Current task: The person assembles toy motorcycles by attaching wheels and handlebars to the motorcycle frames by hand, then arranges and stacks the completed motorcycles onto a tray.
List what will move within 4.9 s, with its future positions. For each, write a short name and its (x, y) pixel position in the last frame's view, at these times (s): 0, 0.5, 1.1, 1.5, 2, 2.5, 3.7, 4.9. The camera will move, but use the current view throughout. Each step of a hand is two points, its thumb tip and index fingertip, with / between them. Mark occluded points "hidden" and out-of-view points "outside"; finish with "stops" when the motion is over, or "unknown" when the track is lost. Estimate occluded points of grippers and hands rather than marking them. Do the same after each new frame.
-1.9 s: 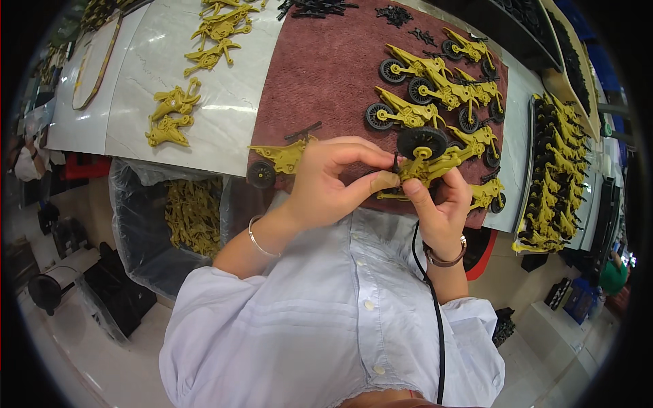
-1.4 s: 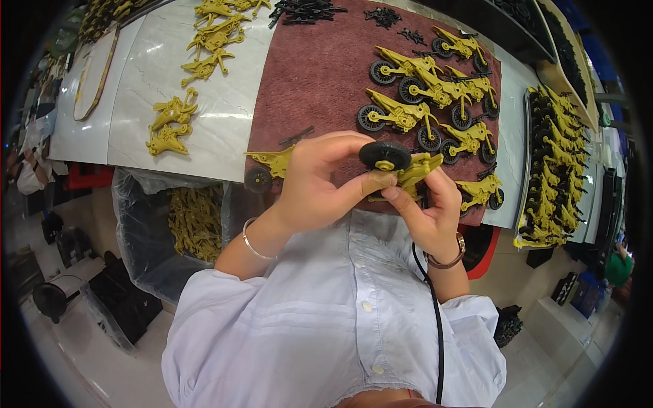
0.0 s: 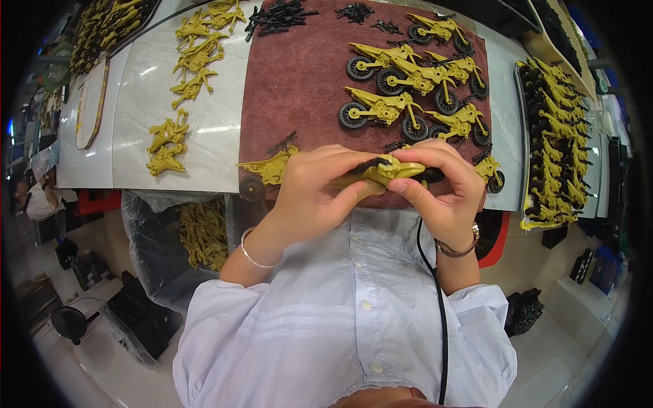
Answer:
yellow toy motorcycle: (388, 171) (378, 165) (366, 159) (295, 78) (294, 84) stops
yellow motorcycle frame half: (192, 87) (192, 87) (192, 87) (192, 87) (192, 87) (192, 87) (303, 136) (357, 169)
yellow motorcycle frame half: (168, 132) (168, 132) (168, 132) (168, 132) (168, 132) (187, 118) (197, 127) (197, 127)
yellow motorcycle frame half: (165, 160) (165, 160) (165, 160) (165, 160) (165, 160) (182, 147) (187, 156) (187, 156)
left hand: (371, 190)/(377, 161) (370, 188)/(372, 144) (361, 176)/(364, 132) (303, 88)/(304, 59) (174, 138)/(160, 122) (198, 147)/(175, 118) (278, 156)/(282, 125) (241, 177)/(240, 165)
right hand: (393, 186)/(401, 154) (401, 185)/(409, 151) (371, 192)/(381, 161) (382, 182)/(394, 118) (389, 173)/(390, 144) (377, 175)/(377, 148) (342, 181)/(344, 128) (380, 187)/(390, 150)

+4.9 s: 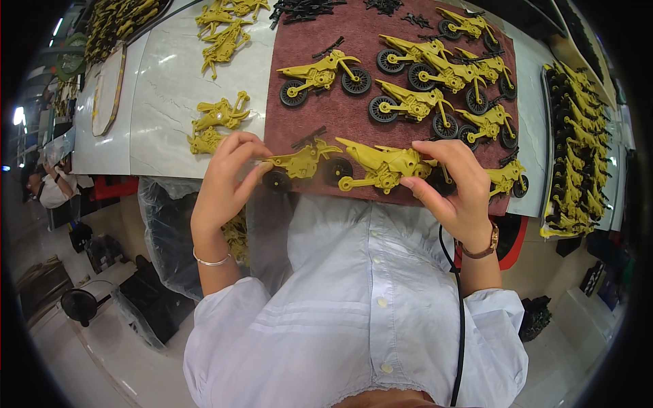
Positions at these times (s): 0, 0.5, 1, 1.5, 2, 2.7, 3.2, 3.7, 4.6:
yellow toy motorcycle: (304, 162) (308, 150) (358, 156) (367, 153) (369, 156) (385, 156) (405, 140) (408, 144) (407, 147)
yellow motorcycle frame half: (388, 165) (398, 160) (354, 158) (364, 155) (368, 158) (384, 157) (404, 140) (406, 144) (405, 147)
left hand: (264, 167)/(264, 154) (265, 133)/(290, 131) (299, 130)/(334, 127) (307, 127)/(346, 128) (345, 146)/(354, 138) (369, 157)/(366, 136) (382, 172)/(385, 159) (375, 161)/(375, 137) (376, 163)/(376, 142)
right hand: (409, 184)/(421, 148) (419, 176)/(434, 146) (387, 174)/(397, 142) (396, 170)/(405, 138) (396, 171)/(404, 139) (416, 163)/(415, 134) (413, 169)/(414, 137) (401, 172)/(401, 152) (399, 170)/(406, 153)

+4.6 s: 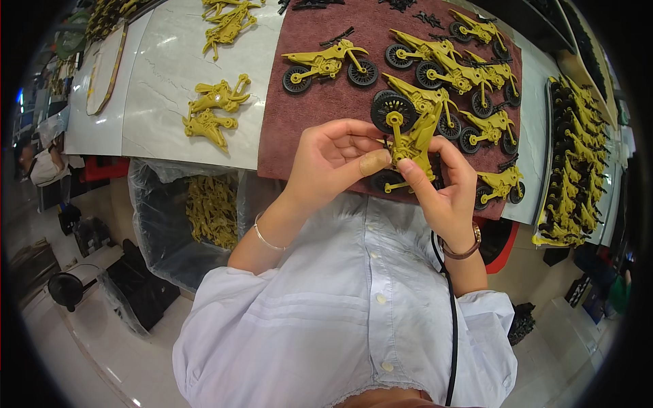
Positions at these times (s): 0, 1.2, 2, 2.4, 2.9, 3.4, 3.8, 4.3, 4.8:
yellow toy motorcycle: (410, 143) (393, 172) (419, 214) (424, 215) (407, 181) (407, 165) (406, 176) (408, 181) (377, 158)
yellow motorcycle frame half: (410, 143) (393, 172) hidden hidden hidden hidden hidden hidden hidden
left hand: (379, 157)/(380, 135) (382, 176)/(387, 147) (406, 224)/(416, 198) (414, 227)/(422, 200) (389, 196)/(397, 160) (387, 186)/(394, 146) (394, 200)/(407, 157) (405, 216)/(403, 164) (372, 173)/(375, 127)
right hand: (401, 166)/(409, 149) (390, 199)/(397, 170) (414, 244)/(410, 186) (418, 240)/(414, 189) (417, 204)/(427, 161) (419, 195)/(437, 149) (421, 199)/(433, 158) (423, 200)/(434, 163) (475, 175)/(488, 129)

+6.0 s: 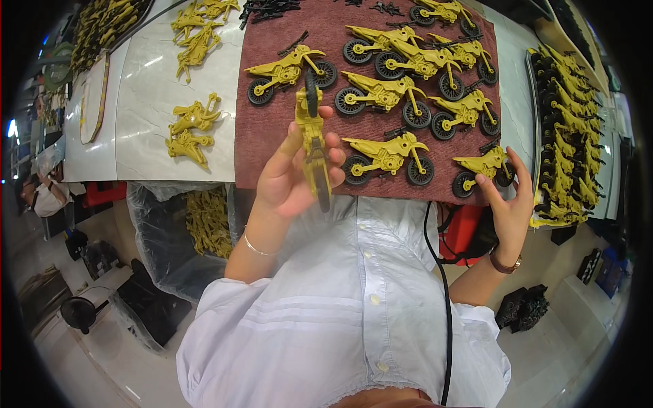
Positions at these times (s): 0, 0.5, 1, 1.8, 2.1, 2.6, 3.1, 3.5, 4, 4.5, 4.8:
yellow toy motorcycle: (312, 138) (346, 160) (392, 161) (402, 155) (405, 152) (400, 150) (396, 149) (395, 142) (391, 130) (387, 134) (388, 137)
yellow toy motorcycle: (485, 166) (490, 176) (469, 124) (590, 167) (581, 160) (577, 158) (578, 161) (592, 184) hidden hidden hidden
yellow toy motorcycle: (466, 110) (466, 110) (467, 107) (610, 158) (599, 152) (605, 165) (605, 165) (605, 165) hidden hidden hidden
yellow toy motorcycle: (388, 155) (388, 155) (400, 148) (406, 139) (407, 135) (403, 133) (400, 129) (403, 125) (399, 109) (395, 115) (396, 118)
yellow toy motorcycle: (423, 63) (423, 63) (423, 63) (423, 63) (423, 63) (423, 63) (423, 63) (423, 63) (449, 67) (578, 182) (574, 184)
left hand: (281, 129)/(329, 109) (351, 193)/(352, 122) (385, 190)/(386, 124) (396, 182)/(386, 138) (401, 180)/(390, 136) (395, 177)/(385, 131) (394, 175)/(385, 124) (380, 155)/(393, 104) (383, 148)/(391, 94) (375, 149)/(383, 101) (381, 152)/(387, 105)
right hand: (484, 178)/(511, 154) (492, 184)/(511, 166) (468, 134)/(491, 104) (576, 168)/(597, 137) (577, 170)/(600, 135) (578, 172)/(601, 146) (579, 178)/(594, 168) (492, 108)/(508, 83) (457, 84)/(476, 71) (580, 195)/(595, 188) (575, 197)/(591, 195)

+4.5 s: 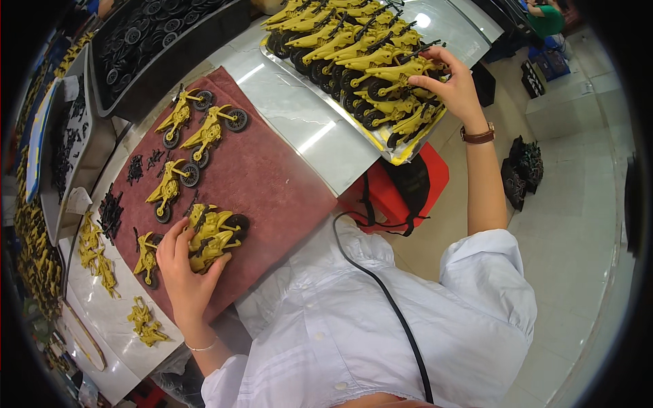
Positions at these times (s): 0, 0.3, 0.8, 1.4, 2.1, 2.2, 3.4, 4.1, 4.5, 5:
yellow toy motorcycle: (216, 246) (217, 248) (223, 234) (224, 232) (223, 231) (225, 231) (230, 232) (211, 212) (217, 213) (217, 213)
yellow toy motorcycle: (211, 227) (213, 229) (221, 216) (221, 213) (219, 213) (220, 213) (221, 215) (205, 200) stops
yellow toy motorcycle: (415, 121) (415, 121) (415, 121) (407, 130) (411, 125) (409, 125) (414, 103) (340, 154) (288, 205) (282, 216)
left hand: (222, 260)/(192, 234) (226, 258)/(196, 234) (230, 244)/(203, 226) (233, 241)/(205, 223) (230, 240)/(202, 219) (230, 241)/(202, 220) (235, 245)/(208, 220) (233, 231)/(227, 205) (273, 239)/(254, 219) (271, 240)/(254, 219)
right hand: (412, 81)/(421, 54) (416, 86)/(430, 61) (408, 133)/(403, 115) (407, 140)/(400, 127) (422, 130)/(413, 118) (424, 131)/(413, 115) (430, 114)/(415, 111) (357, 165)/(329, 150) (283, 240)/(272, 201) (276, 247)/(265, 214)

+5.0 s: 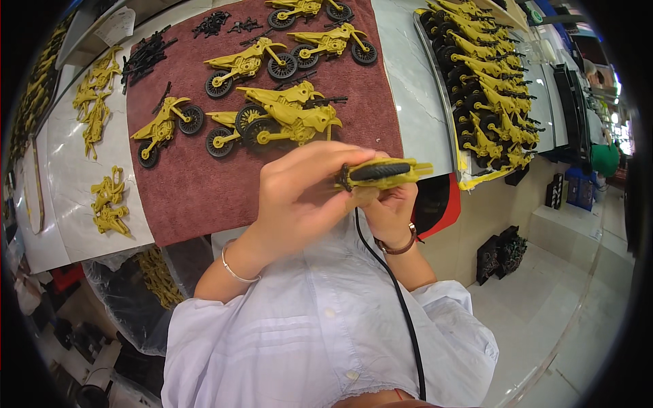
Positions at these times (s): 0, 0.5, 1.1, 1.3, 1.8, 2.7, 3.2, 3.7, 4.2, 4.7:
yellow toy motorcycle: (300, 121) (300, 121) (300, 121) (300, 121) (300, 121) (301, 125) (315, 152) (300, 158) (402, 158) (500, 145)
yellow toy motorcycle: (286, 100) (286, 100) (286, 100) (286, 100) (286, 100) (286, 100) (286, 100) (301, 109) (297, 120) (297, 112)
yellow toy motorcycle: (380, 172) (376, 184) (385, 164) (365, 147) (391, 178) (492, 164) (498, 166) stops
left hand: (359, 189)/(360, 157) (356, 196)/(357, 170) (360, 188)/(357, 156) (349, 174)/(343, 144) (358, 198)/(360, 161) (276, 151)/(277, 106) (307, 180)/(299, 150) (285, 127)/(283, 97) (288, 142)/(279, 119) (289, 135)/(278, 113)
right hand: (347, 198)/(359, 158) (375, 198)/(385, 162) (410, 172)/(400, 133) (382, 186)/(387, 136) (413, 195)/(423, 170) (513, 168)/(518, 154) (354, 156)/(362, 122) (315, 171)/(326, 145) (434, 165)/(446, 139) (519, 157)/(526, 143)

